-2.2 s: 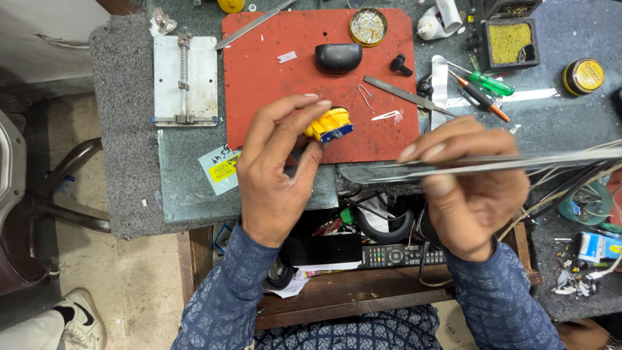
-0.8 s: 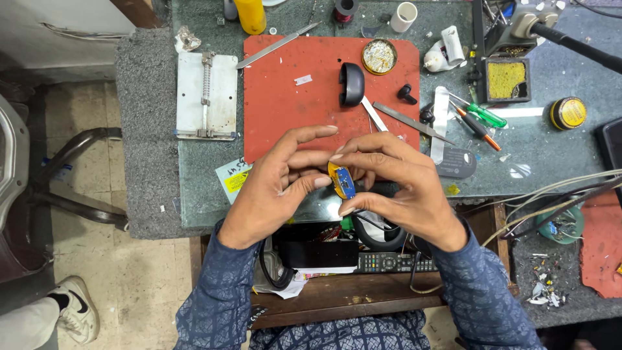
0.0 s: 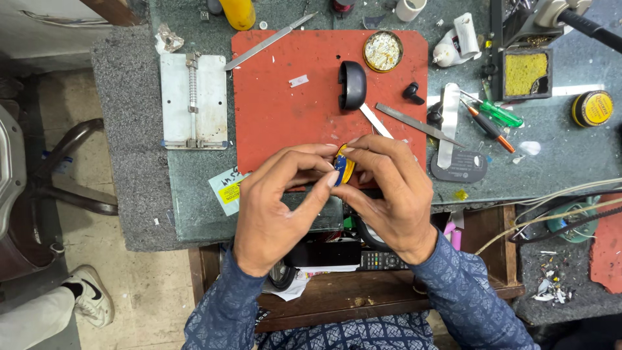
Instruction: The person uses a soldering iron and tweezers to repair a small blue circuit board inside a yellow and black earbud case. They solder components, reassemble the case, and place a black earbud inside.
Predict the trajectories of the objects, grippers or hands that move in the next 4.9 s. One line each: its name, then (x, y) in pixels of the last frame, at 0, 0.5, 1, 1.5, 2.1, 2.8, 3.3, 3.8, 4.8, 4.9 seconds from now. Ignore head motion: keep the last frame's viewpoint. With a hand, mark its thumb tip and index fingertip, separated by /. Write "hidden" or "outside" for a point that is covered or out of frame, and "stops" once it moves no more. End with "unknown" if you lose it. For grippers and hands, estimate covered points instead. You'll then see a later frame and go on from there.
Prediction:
left hand: (333, 178)/(327, 167) (328, 176)/(325, 166) (328, 178)/(318, 150) (332, 172)/(329, 144) (334, 181)/(330, 143) (327, 179)/(326, 146) (329, 179)/(328, 154) (330, 184)/(329, 156) stops
right hand: (329, 185)/(350, 151) (331, 188)/(345, 150) (334, 188)/(342, 152) (335, 188)/(338, 154) (334, 190)/(336, 153) (337, 194)/(339, 155) (349, 173)/(346, 163) stops

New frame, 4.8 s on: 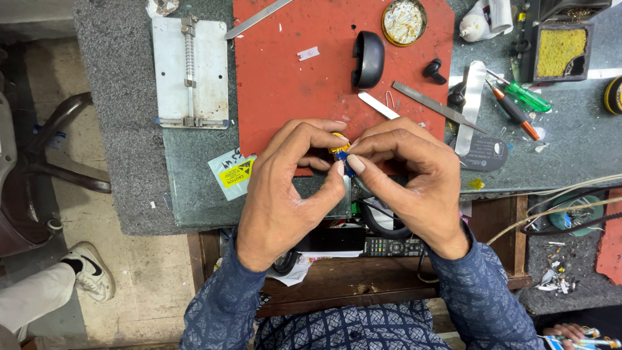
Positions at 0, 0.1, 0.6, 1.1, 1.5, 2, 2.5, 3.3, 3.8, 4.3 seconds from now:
black soldering iron: hidden hidden outside outside (446, 194) (426, 200) (420, 198) stops
right hand: (355, 162)/(354, 152) (359, 160)/(357, 150) outside outside (434, 188)/(429, 166) (395, 177)/(419, 172) (386, 176)/(403, 169) (382, 174)/(399, 170) (381, 174)/(401, 171) (383, 175)/(405, 171)

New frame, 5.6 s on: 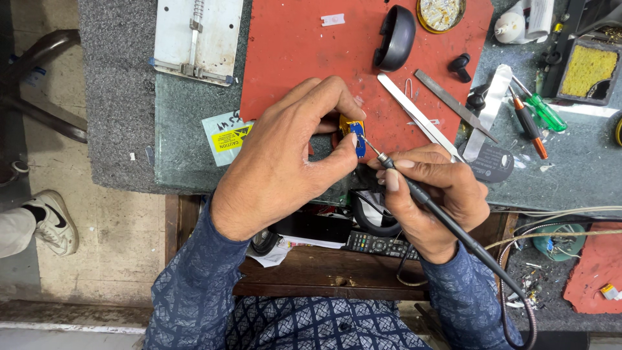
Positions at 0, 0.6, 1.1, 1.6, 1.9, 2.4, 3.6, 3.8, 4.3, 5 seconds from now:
black soldering iron: (422, 196) (421, 196) (422, 200) (435, 190) (438, 191) (562, 110) (561, 100) (504, 151) (480, 157) (476, 159)
right hand: (388, 166)/(410, 166) (386, 166)/(408, 167) (392, 169)/(415, 167) (410, 171)/(434, 163) (418, 170)/(441, 161) (537, 70)/(552, 77) (535, 53)/(545, 61) (471, 117)/(480, 114) (446, 134)/(453, 125) (440, 135)/(450, 130)

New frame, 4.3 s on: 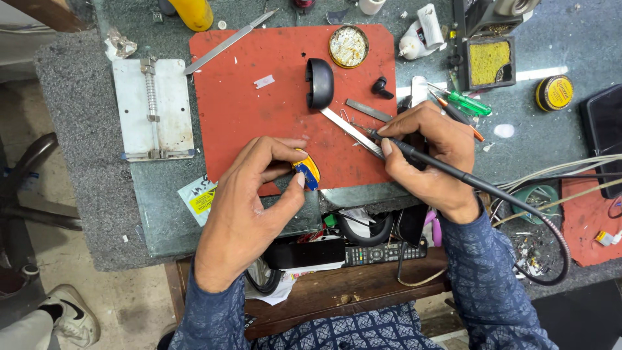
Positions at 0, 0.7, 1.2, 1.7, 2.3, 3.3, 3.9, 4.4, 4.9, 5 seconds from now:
black soldering iron: (420, 157) (417, 159) (454, 137) (384, 217) (376, 215) (370, 228) (434, 161) (416, 89) (398, 99) (398, 99)
right hand: (387, 144)/(390, 135) (383, 146)/(388, 140) (435, 123)/(435, 130) (358, 202)/(361, 188) (346, 197)/(347, 184) (344, 195)/(342, 192) (394, 127)/(405, 117) (382, 66)/(383, 60) (374, 72)/(380, 66) (373, 72)/(379, 66)

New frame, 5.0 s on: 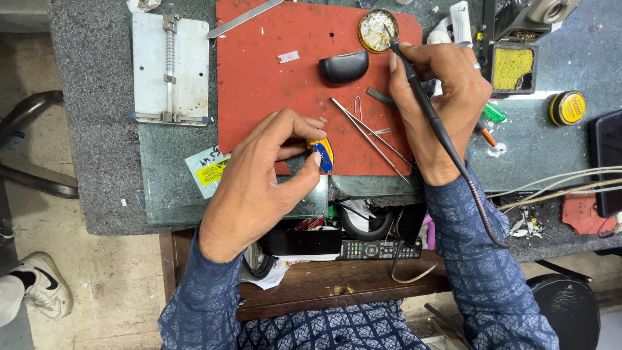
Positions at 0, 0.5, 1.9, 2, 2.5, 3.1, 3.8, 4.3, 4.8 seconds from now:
black soldering iron: (420, 95) (428, 90) (476, 130) (459, 146) (381, 209) (374, 207) (375, 209) (396, 209) outside
right hand: (399, 65)/(406, 60) (403, 60)/(409, 51) (487, 116)/(469, 134) (468, 133)/(453, 144) (359, 193)/(367, 178) (352, 190)/(361, 177) (351, 192)/(363, 179) (382, 186)/(401, 176) (611, 58)/(614, 64)

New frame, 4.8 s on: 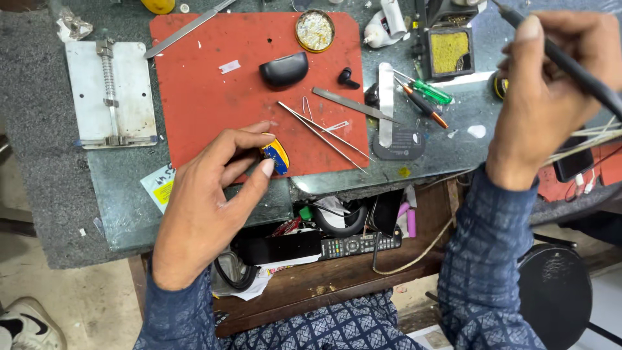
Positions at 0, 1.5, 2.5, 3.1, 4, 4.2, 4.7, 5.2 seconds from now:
yellow earbud case insert with blue circuit board: (276, 157) (242, 144) (245, 146) (245, 146) (244, 145) (245, 147) (253, 141) (248, 142)
short bent silver wire: (336, 126) (303, 135) (259, 154) (258, 153) (255, 155) (254, 155) (257, 157) (265, 158)
left hand: (273, 164)/(267, 139) (246, 156)/(235, 139) (242, 157)/(235, 145) (242, 157)/(234, 144) (233, 152)/(227, 149) (233, 144)/(225, 147) (244, 150)/(237, 148) (243, 150)/(239, 147)
right hand: (528, 28)/(533, 34) (319, 146)/(312, 141) (271, 161)/(269, 153) (272, 162)/(266, 152) (270, 162)/(267, 158) stops

